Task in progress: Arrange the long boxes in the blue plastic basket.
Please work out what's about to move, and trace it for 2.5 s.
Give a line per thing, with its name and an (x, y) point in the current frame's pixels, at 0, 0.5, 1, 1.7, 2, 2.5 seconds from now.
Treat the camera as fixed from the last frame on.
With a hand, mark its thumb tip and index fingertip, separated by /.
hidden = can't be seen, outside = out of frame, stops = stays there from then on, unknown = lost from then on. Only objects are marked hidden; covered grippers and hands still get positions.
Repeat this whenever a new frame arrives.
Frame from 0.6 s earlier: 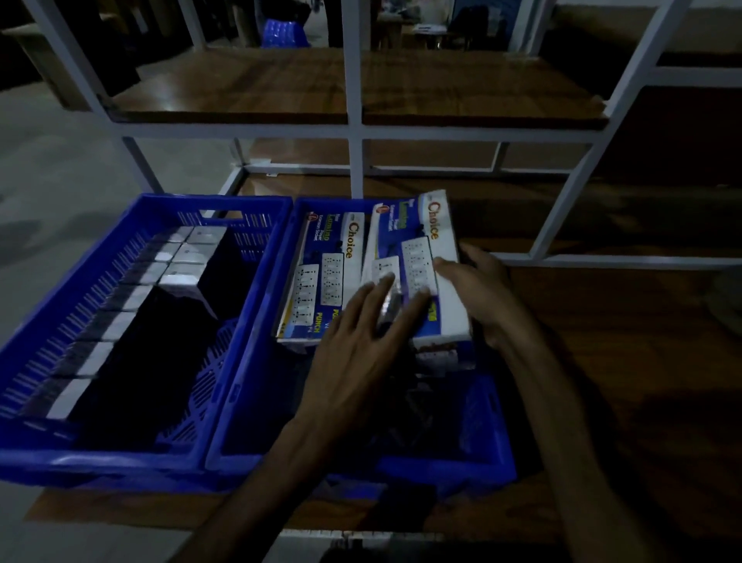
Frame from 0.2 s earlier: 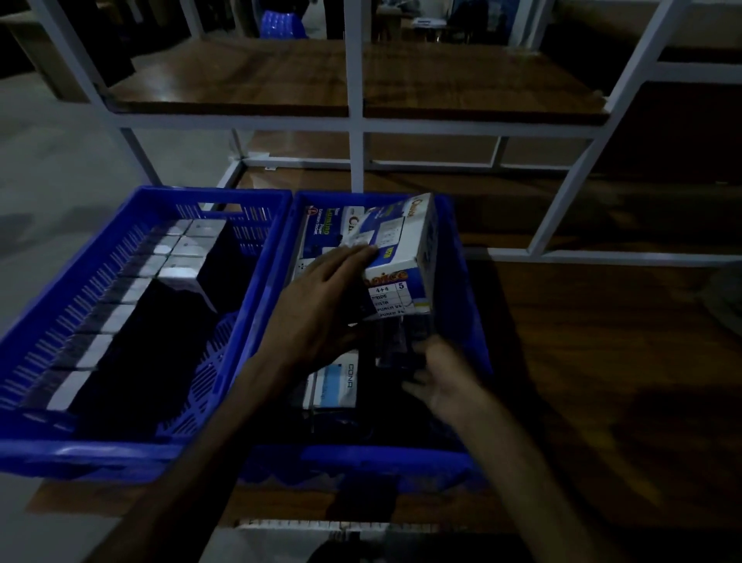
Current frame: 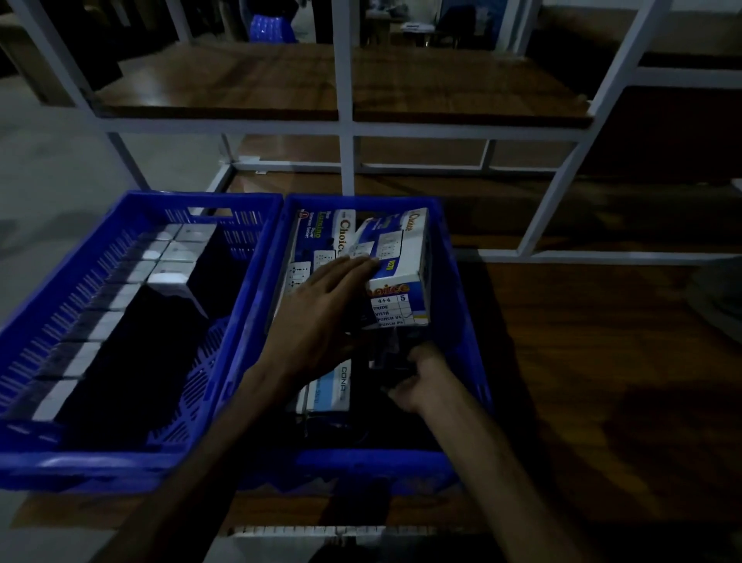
long blue and white Choice extension board box: (391, 267) (397, 275) (412, 290) (409, 274) (410, 282) (400, 282)
left hand: (378, 334)/(370, 260) (391, 343)/(377, 271) (399, 358)/(408, 307) (401, 340)/(421, 307) (378, 348)/(367, 288) (365, 318)/(352, 275)
right hand: (402, 347)/(385, 347) (420, 339)/(407, 328) (423, 362)/(424, 302) (427, 325)/(427, 309) (392, 336)/(396, 301) (370, 337)/(386, 307)

